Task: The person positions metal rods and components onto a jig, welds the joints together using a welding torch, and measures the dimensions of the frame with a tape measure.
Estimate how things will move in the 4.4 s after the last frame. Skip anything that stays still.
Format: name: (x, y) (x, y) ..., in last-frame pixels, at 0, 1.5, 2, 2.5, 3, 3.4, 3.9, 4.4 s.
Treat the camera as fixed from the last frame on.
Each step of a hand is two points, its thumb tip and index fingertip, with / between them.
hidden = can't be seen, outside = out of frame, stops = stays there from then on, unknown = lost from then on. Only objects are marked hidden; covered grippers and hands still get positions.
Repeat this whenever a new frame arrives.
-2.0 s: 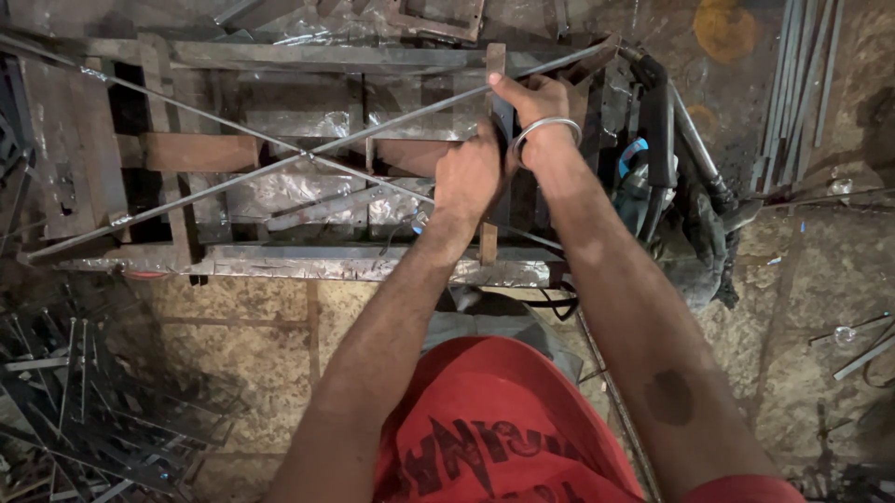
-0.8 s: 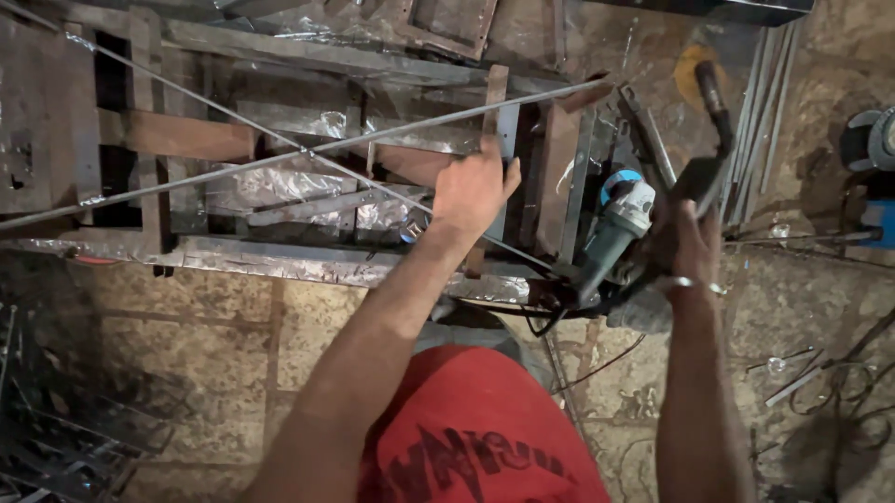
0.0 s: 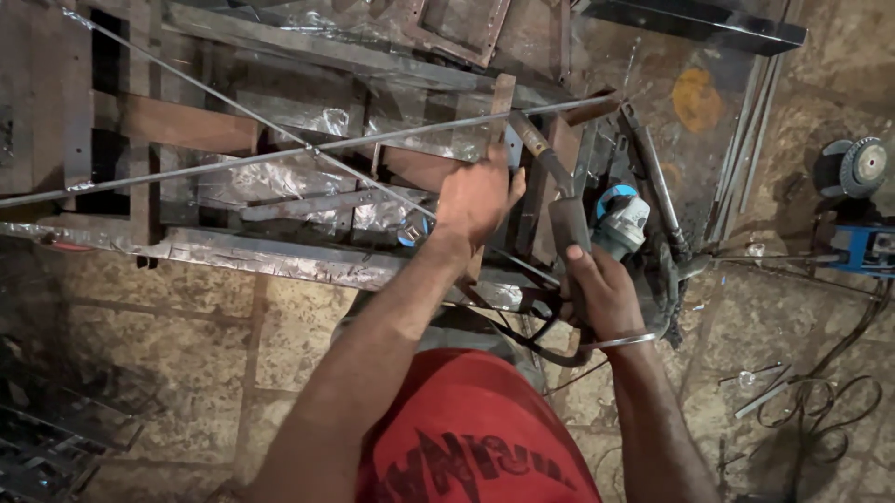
welding torch: (566, 217) (580, 215) (576, 215) (613, 219) (684, 215) (668, 225) (762, 275) (762, 275)
flat gray metal strip with holes: (510, 170) (510, 167) (510, 167) (504, 169) (506, 172) (495, 171) (537, 168) (541, 166)
left hand: (524, 172)/(493, 163) (521, 172)/(491, 165) (520, 176)/(493, 158) (516, 175)/(488, 165) (522, 173)/(487, 152) (510, 162)/(473, 128) (515, 200)/(528, 167) (488, 231)/(539, 203)
right hand: (577, 249)/(566, 266) (590, 242)/(577, 258) (582, 243)/(572, 261) (619, 250)/(607, 252) (654, 227)/(659, 231) (629, 236)/(652, 230) (532, 248)/(543, 234) (529, 266)/(550, 256)

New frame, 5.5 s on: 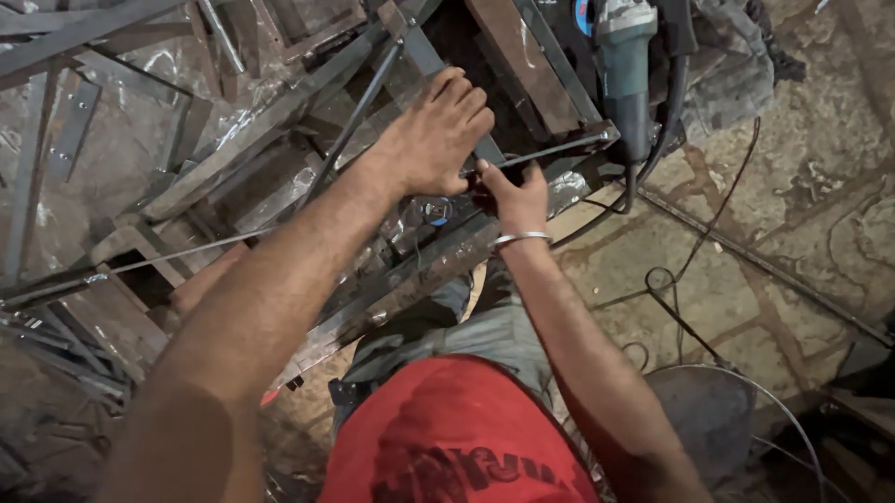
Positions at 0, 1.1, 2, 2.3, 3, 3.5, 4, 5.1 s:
flat gray metal strip with holes: (454, 95) (448, 107) (447, 103) (446, 105) (442, 104) (442, 106) (441, 107) (416, 99)
left hand: (463, 179)/(476, 117) (465, 157)/(472, 127) (454, 193)/(472, 118) (452, 191)/(469, 115) (448, 194)/(464, 119) (447, 196)/(463, 122) (445, 198)/(463, 122) (438, 174)/(455, 118)

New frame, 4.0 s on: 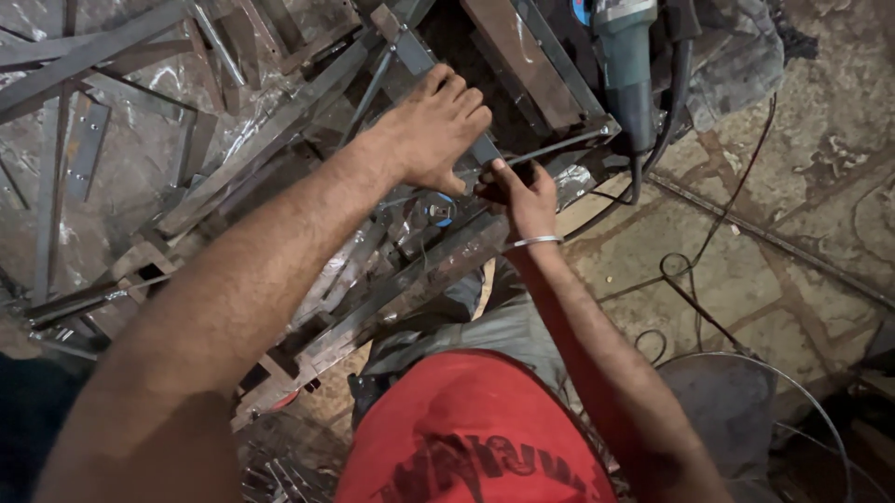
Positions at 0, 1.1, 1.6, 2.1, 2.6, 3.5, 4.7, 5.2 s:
welding torch: (681, 18) (681, 18) (681, 18) (681, 18) (681, 18) outside (551, 187) (556, 187)
flat gray metal strip with holes: (449, 98) (397, 89) (349, 34) (439, 43) outside outside outside outside
left hand: (455, 190)/(471, 112) (448, 166)/(464, 108) (436, 109)/(440, 35) (484, 120)/(520, 34) (481, 112)/(506, 47) (475, 121)/(496, 47) (488, 138)/(508, 60) (489, 143)/(518, 64)
right hand: (501, 161)/(498, 169) (497, 166)/(504, 142) (446, 52)/(422, 38) (528, 110)/(518, 77) (745, 57)/(737, 66) (810, 32)/(826, 13) (603, 256)/(590, 262) (608, 260)/(599, 271)

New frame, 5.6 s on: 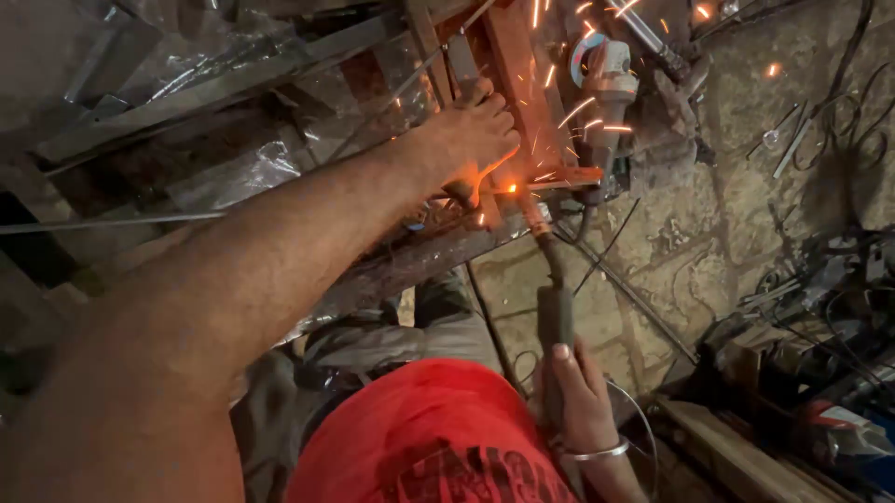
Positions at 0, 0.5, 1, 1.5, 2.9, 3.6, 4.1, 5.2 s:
welding torch: (555, 307) (567, 236) (554, 119) (564, 92) (555, 102) (535, 159) (533, 160) (535, 140)
flat gray metal strip with holes: (480, 112) (378, 158) (376, 5) stops
left hand: (461, 204)/(496, 142) (423, 203)/(409, 156) (451, 221)/(408, 183) (454, 215)/(414, 183) (439, 212)/(412, 181) (535, 178)/(551, 193) (532, 178)/(555, 175) (534, 163)/(545, 169)
right hand: (563, 348)/(549, 343) (603, 252)/(595, 271) (583, 158)/(570, 142) (575, 141)/(572, 123) (590, 131)/(598, 161) (585, 181)/(580, 185) (583, 184)/(575, 184) (584, 159)/(576, 165)

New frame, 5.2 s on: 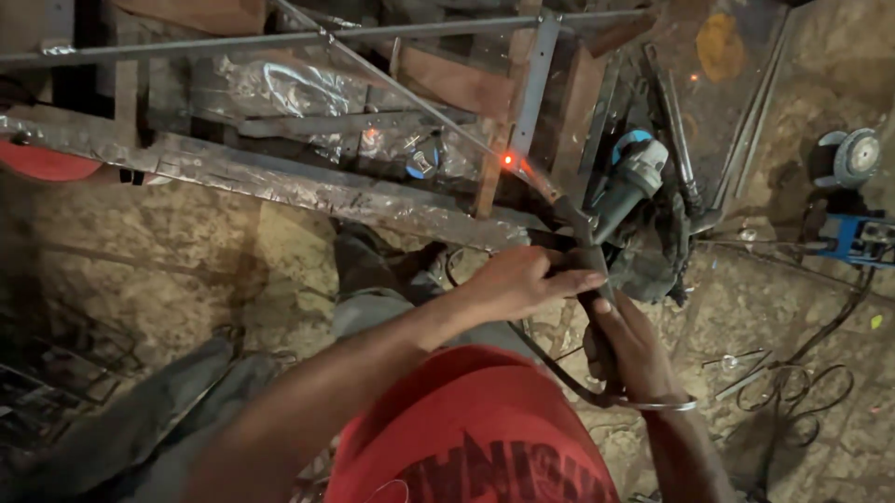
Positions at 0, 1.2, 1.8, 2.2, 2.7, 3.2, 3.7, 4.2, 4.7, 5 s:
welding torch: (590, 265) (585, 249) (589, 247) (585, 242) (588, 246) (589, 244) (590, 250) stops
left hand: (595, 282)/(570, 285) (591, 259)/(557, 276) (594, 260)/(583, 261) (590, 256)/(567, 270) (594, 259)/(568, 273) (595, 259)/(578, 270) (594, 265)/(573, 276) (598, 267)/(572, 285) (600, 266)/(578, 275) (599, 267)/(575, 283)
right hand: (604, 300)/(585, 298) (602, 276)/(582, 278) (607, 280)/(584, 274) (604, 278)/(586, 282) (605, 278)/(583, 267) (606, 279)/(584, 272) (607, 284)/(587, 290) (612, 285)/(593, 291) (610, 285)/(588, 278) (611, 288)/(586, 275)

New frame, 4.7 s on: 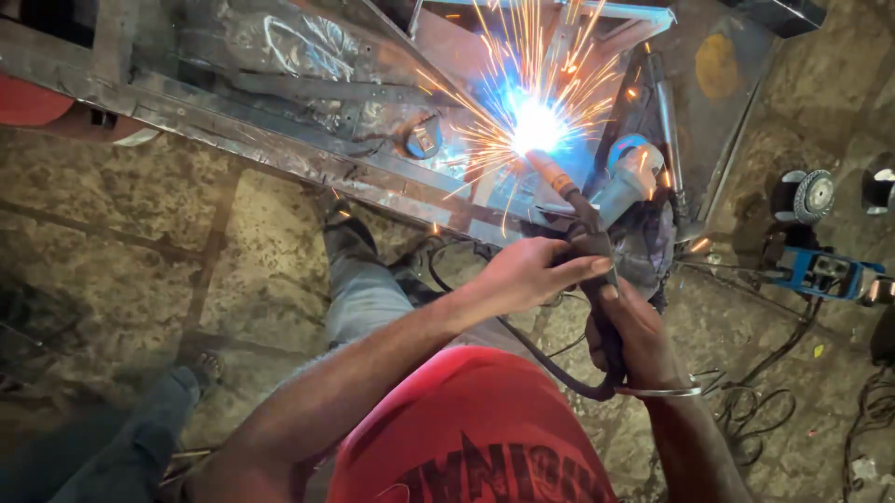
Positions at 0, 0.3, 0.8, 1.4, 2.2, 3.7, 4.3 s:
welding torch: (594, 251) (593, 254) (591, 257) (602, 255) (604, 224) (596, 220) (597, 221)
left hand: (604, 268)/(577, 278) (603, 269)/(574, 285) (599, 271)/(570, 283) (585, 264)/(563, 260) (596, 206)/(538, 183) (592, 204)/(531, 195) (599, 203)/(536, 198)
right hand: (609, 288)/(586, 281) (611, 290)/(584, 278) (606, 291)/(583, 283) (609, 286)/(591, 295) (609, 255)/(585, 264) (604, 256)/(579, 253) (604, 260)/(578, 257)

